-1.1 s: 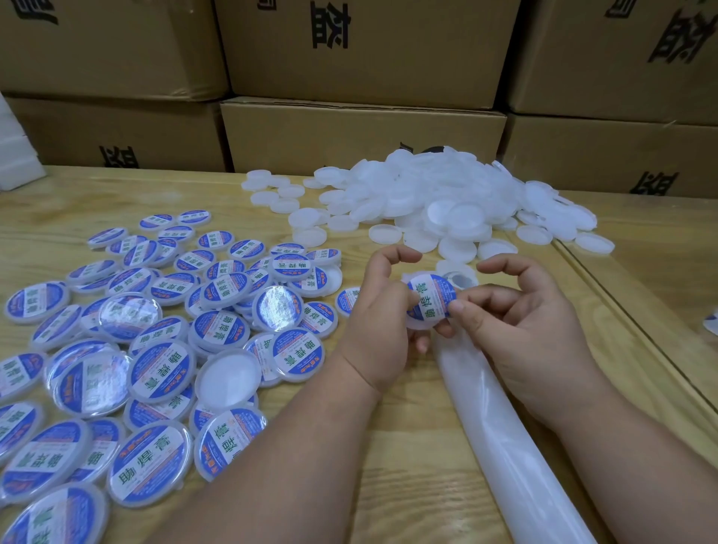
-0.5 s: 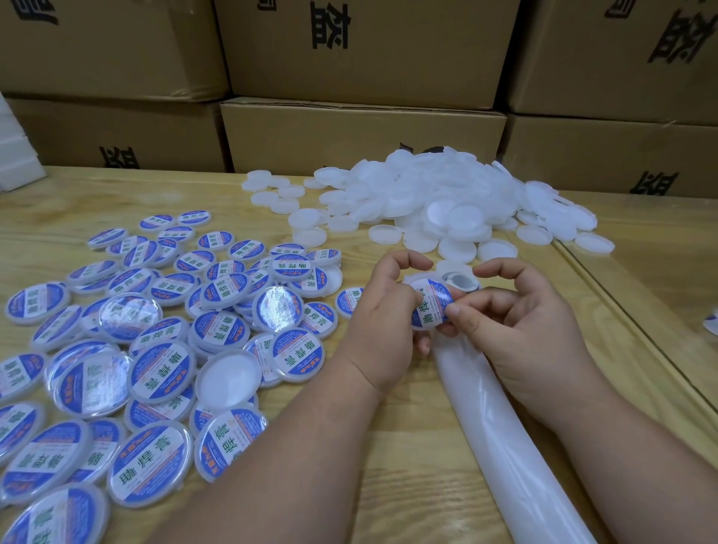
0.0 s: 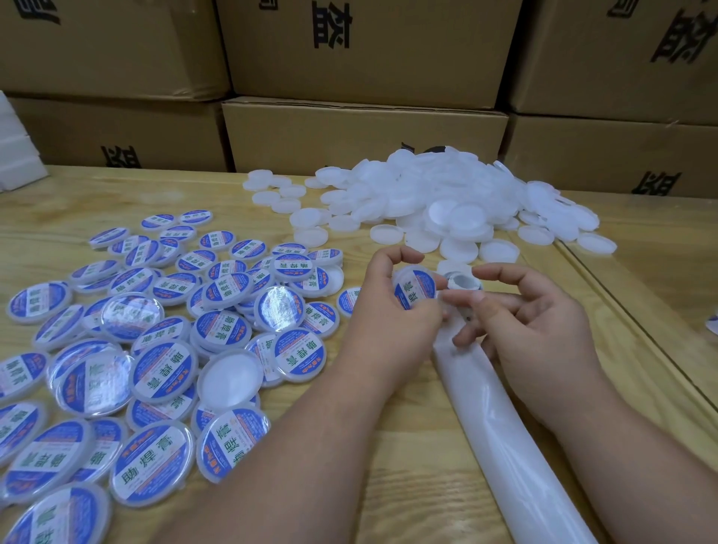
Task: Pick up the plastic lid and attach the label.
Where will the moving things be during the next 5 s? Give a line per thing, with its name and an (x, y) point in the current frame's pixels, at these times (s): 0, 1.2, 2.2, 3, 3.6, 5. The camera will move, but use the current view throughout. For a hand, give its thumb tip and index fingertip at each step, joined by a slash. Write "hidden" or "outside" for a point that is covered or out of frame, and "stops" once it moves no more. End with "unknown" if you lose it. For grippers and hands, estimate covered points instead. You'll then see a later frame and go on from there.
round plastic lid with blue label: (414, 288) (318, 265) (323, 289) stops
round translucent plastic lid: hidden (430, 285) hidden (403, 325) (407, 295) (377, 287)
left hand: (432, 305)/(428, 260) (329, 247)/(258, 227) (449, 310)/(421, 297) (417, 322)/(391, 301) (415, 284)/(428, 263) (393, 283)/(413, 269)
right hand: (470, 292)/(476, 274) (504, 298)/(494, 287) (470, 286)/(476, 328) (479, 284)/(477, 327) (450, 309)/(458, 326) (478, 323)/(456, 298)

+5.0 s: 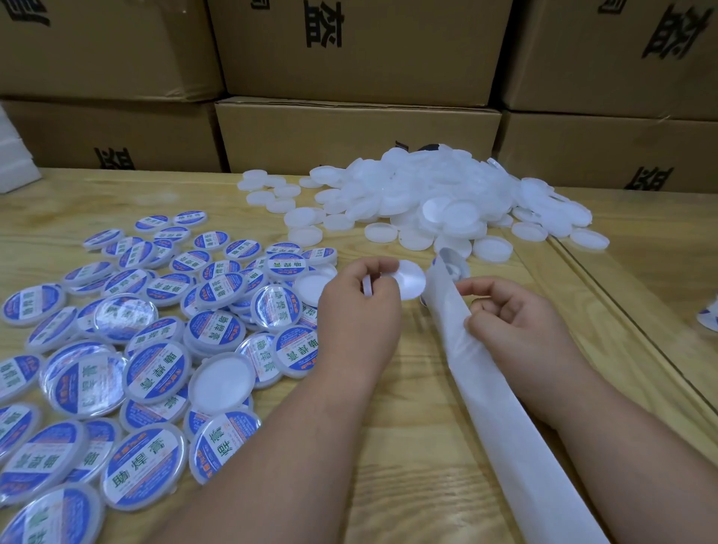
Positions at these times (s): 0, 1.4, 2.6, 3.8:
round translucent plastic lid: (368, 285) (413, 283) (408, 287) (300, 270)
round blue sticker label: (408, 279) (427, 294) (408, 287) (299, 270)
left hand: (385, 280)/(404, 266) (410, 290)/(431, 257) (415, 292)/(421, 249) (329, 259)/(342, 226)
right hand: (470, 319)/(448, 294) (445, 297)/(477, 253) (472, 287)/(475, 270) (494, 289)/(485, 279)

